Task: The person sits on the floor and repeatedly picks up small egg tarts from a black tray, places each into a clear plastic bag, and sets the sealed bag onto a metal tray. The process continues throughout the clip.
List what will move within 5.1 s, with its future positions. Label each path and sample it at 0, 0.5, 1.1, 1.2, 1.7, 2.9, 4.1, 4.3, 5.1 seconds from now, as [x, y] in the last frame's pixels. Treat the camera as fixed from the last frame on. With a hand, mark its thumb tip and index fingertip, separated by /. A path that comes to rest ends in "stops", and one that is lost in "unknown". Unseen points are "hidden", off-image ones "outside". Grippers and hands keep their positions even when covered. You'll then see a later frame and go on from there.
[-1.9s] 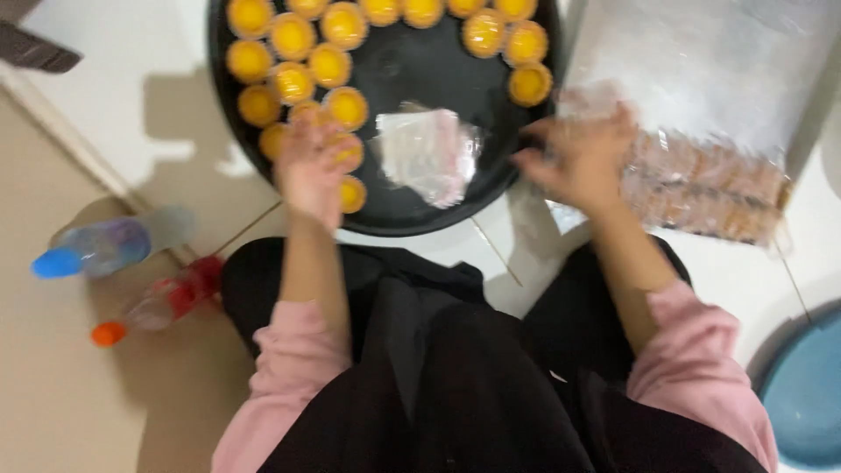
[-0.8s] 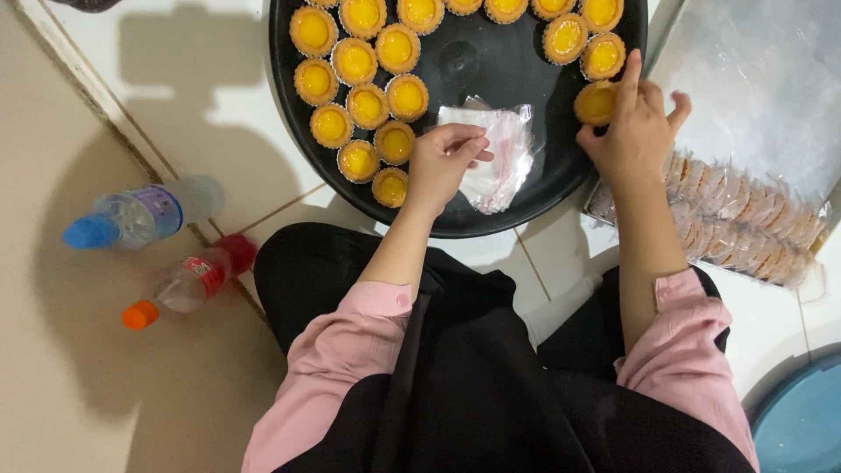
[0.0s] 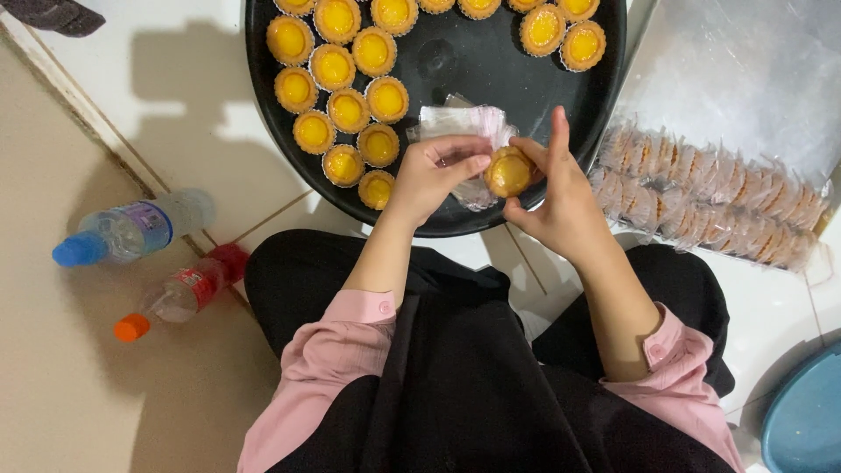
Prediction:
egg tart: [509, 172] [500, 163] [501, 174] [500, 177] hidden [630, 94] stops
egg tart: [543, 29] [543, 29] [543, 29] [543, 29] [543, 29] [543, 29] [543, 29] [529, 36] [474, 170]
clear plastic bag: [489, 168] [500, 163] [507, 171] [510, 172] [527, 164] [628, 93] stops
clear plastic bag: hidden hidden hidden hidden hidden [472, 151] [440, 132] [431, 125] [469, 167]
left hand: [493, 160]/[491, 142] [487, 165]/[484, 136] [498, 173]/[499, 139] [495, 162]/[502, 137] [495, 168]/[466, 122] [471, 153]/[453, 142] [439, 142]/[434, 134] [432, 132]/[437, 131] [465, 153]/[461, 140]
right hand: [510, 198]/[562, 108] [528, 172]/[529, 141] [535, 161]/[539, 153] [538, 160]/[539, 156] [545, 158]/[546, 158] [480, 159]/[481, 149] [517, 82]/[544, 27] [520, 64]/outside [475, 198]/[551, 100]

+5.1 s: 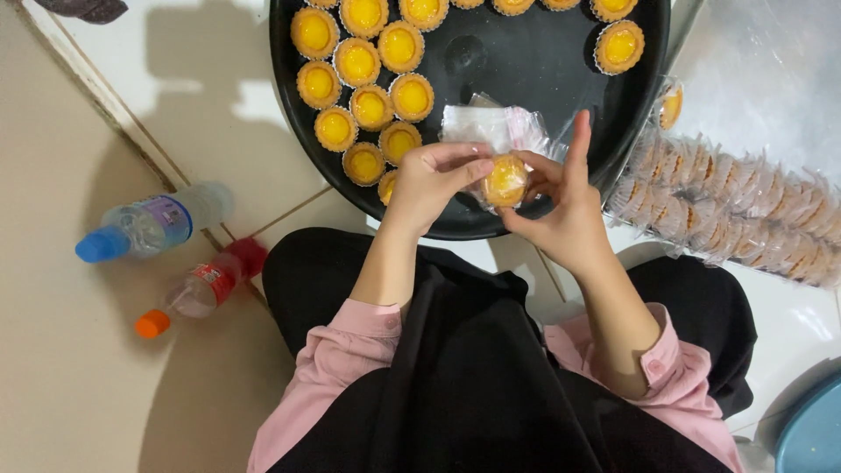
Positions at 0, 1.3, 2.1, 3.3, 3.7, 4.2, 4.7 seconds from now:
egg tart: [505, 180] [482, 163] [693, 103] stops
egg tart: [619, 47] [619, 47] [619, 47] [574, 128] [534, 190] [525, 194] [656, 124]
clear plastic bag: [501, 177] [498, 161] [690, 99] stops
clear plastic bag: hidden hidden hidden [508, 144] [524, 186] [535, 188] [650, 123]
left hand: [495, 160]/[491, 146] [507, 196]/[499, 117] [458, 132]/[466, 112] [493, 148]/[497, 136] [515, 178]/[518, 157] [533, 202]/[535, 148] [520, 174]/[506, 129]
right hand: [502, 206]/[592, 110] [543, 177]/[559, 148] [613, 146]/[622, 129] [563, 155]/[628, 53] [524, 215]/[607, 121] [586, 168]/[573, 169] [685, 146]/[688, 147]

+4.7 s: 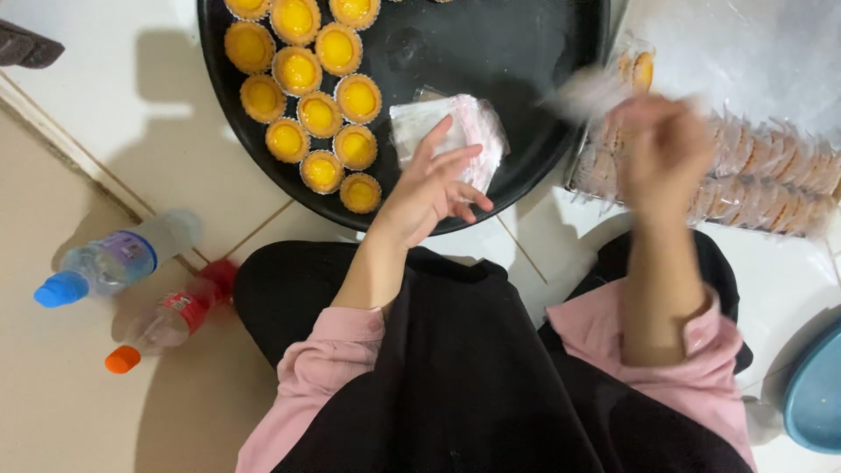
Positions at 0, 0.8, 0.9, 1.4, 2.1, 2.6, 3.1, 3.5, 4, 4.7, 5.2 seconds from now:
egg tart: [594, 95] [652, 68] [652, 68] [652, 68] [652, 68] [652, 68] [652, 68] [652, 68] hidden hidden hidden
egg tart: outside outside outside outside [423, 14] [438, 164] [439, 169] [513, 150] [584, 113] [665, 72] [665, 72]
clear plastic bag: [587, 95] [652, 66] [652, 66] [652, 66] [652, 66] [652, 66] [652, 66] [652, 66] hidden hidden hidden
clear plastic bag: hidden [440, 145] [446, 142] [438, 130] [416, 123] [446, 155] [457, 161] [501, 145] [574, 111] [663, 70] [663, 70]
clear plastic bag: hidden hidden hidden hidden hidden hidden hidden hidden hidden [459, 143] [408, 125]
left hand: [467, 163]/[454, 118] [359, 121]/[371, 112] [401, 132]/[383, 114] [407, 131]/[400, 127] [392, 124]/[398, 119] [428, 146]/[429, 134] [459, 172]/[449, 122] [480, 183]/[458, 121] [417, 134]/[427, 116] [458, 156]/[434, 127] [371, 121]/[372, 107]
right hand: [628, 112]/[632, 113] [460, 141]/[470, 134] [473, 137]/[480, 136] [473, 134]/[504, 84] [424, 52]/outside [443, 193]/[496, 71] [513, 142]/[508, 143] [559, 172]/[552, 167] [669, 89]/[666, 101] [471, 154]/[495, 151] [388, 18]/outside

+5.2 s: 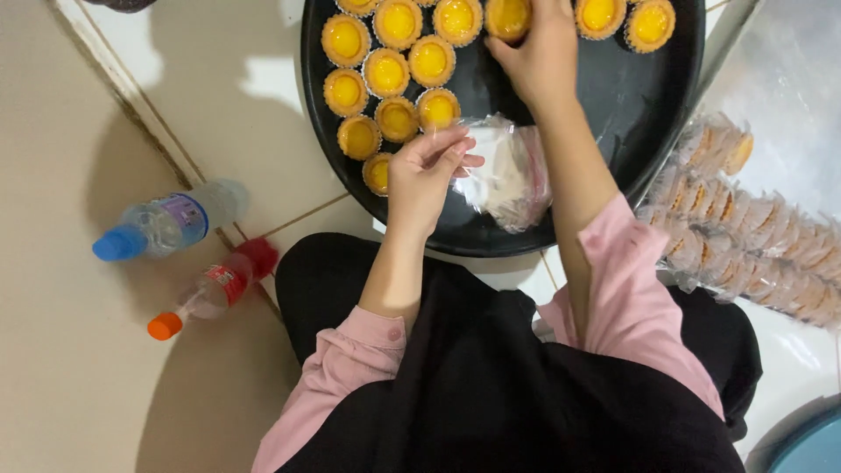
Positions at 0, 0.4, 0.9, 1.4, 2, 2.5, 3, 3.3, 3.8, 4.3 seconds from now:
egg tart: [507, 16] [528, 188] [530, 194] [544, 226] [664, 187] [752, 159] stops
egg tart: [438, 109] [438, 109] [438, 109] [438, 109] [438, 109] [438, 109] [438, 109] [438, 109] [451, 105] [479, 184]
clear plastic bag: [486, 151] [504, 176] [528, 193] [540, 223] [658, 186] [752, 156] stops
clear plastic bag: hidden hidden hidden hidden hidden [505, 166] [532, 174] [441, 126] [435, 136] [475, 178]
left hand: [463, 144]/[464, 129] [491, 161]/[490, 150] [534, 203]/[530, 163] [559, 268]/[555, 169] [528, 177]/[503, 144] [456, 144]/[441, 131] [531, 191]/[517, 181] [432, 146]/[425, 134] [413, 142]/[410, 121] [459, 168]/[460, 151]
right hand: [491, 46]/outside [516, 218]/[602, 104] [560, 194]/[567, 174] [587, 254]/[582, 241] [765, 183]/[759, 188] [519, 170]/[531, 169] [555, 190]/[581, 154] [547, 168]/[570, 138] [460, 128]/[462, 42] [479, 211]/[536, 104]

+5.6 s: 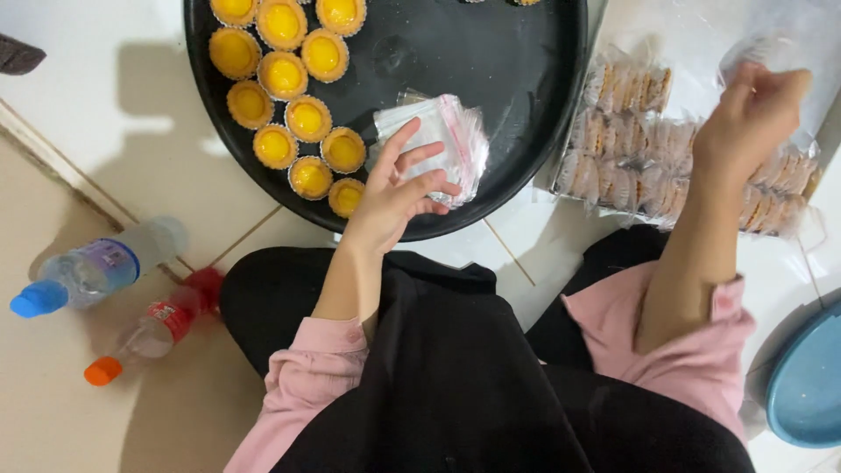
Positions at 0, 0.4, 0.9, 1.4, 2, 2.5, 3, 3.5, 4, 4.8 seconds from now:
egg tart: [749, 66] [711, 78] [672, 91] stops
egg tart: [325, 55] [325, 55] [325, 55] [325, 55] [325, 55] [325, 55] [345, 72] [400, 154] [420, 169] [698, 86]
clear plastic bag: [754, 62] [713, 75] [672, 88] stops
clear plastic bag: hidden hidden [434, 137] [465, 150] [488, 131] [350, 119] [335, 122] [400, 152] [438, 165] [698, 81]
left hand: [441, 175]/[422, 121] [339, 130]/[343, 127] [418, 147]/[371, 121] [448, 153]/[446, 139] [433, 135]/[413, 122] [362, 140]/[358, 129] [316, 127]/[316, 114] [381, 153]/[382, 133] [429, 181]/[428, 130] [431, 149]/[432, 129]
right hand: [743, 76]/[739, 84] [638, 92]/[647, 81] [471, 145]/[477, 141] [479, 152]/[509, 114] [530, 138]/[525, 95] [426, 136]/[425, 94] [342, 101]/[372, 1] [413, 183]/[440, 71] [499, 134]/[488, 127] [719, 97]/[722, 106]

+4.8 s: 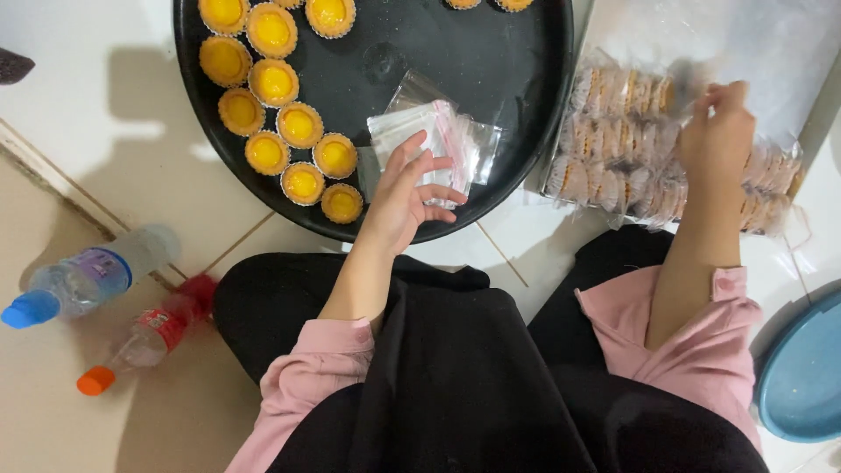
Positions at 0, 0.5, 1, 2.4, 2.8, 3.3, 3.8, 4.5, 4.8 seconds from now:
egg tart: [330, 13] [330, 13] [330, 13] [405, 176] [409, 189] [410, 179] [765, 58] [677, 102] [677, 102]
clear plastic bag: hidden hidden [404, 119] [406, 177] [417, 179] [427, 172] [764, 57] [676, 99] [676, 99]
clear plastic bag: hidden hidden hidden hidden hidden hidden hidden [461, 116] [479, 115]
left hand: [425, 152]/[425, 132] [319, 135]/[334, 125] [371, 138]/[336, 109] [396, 172]/[393, 144] [406, 169]/[402, 117] [443, 200]/[414, 116] [413, 151]/[418, 124] [332, 137]/[348, 122] [375, 142]/[349, 112]
right hand: [706, 97]/[710, 106] [436, 97]/[447, 68] [435, 95]/[466, 81] [433, 177]/[431, 93] [486, 139]/[455, 143] [488, 173]/[494, 142] [767, 70]/[763, 91] [463, 121]/[485, 115] [503, 115]/[508, 92]

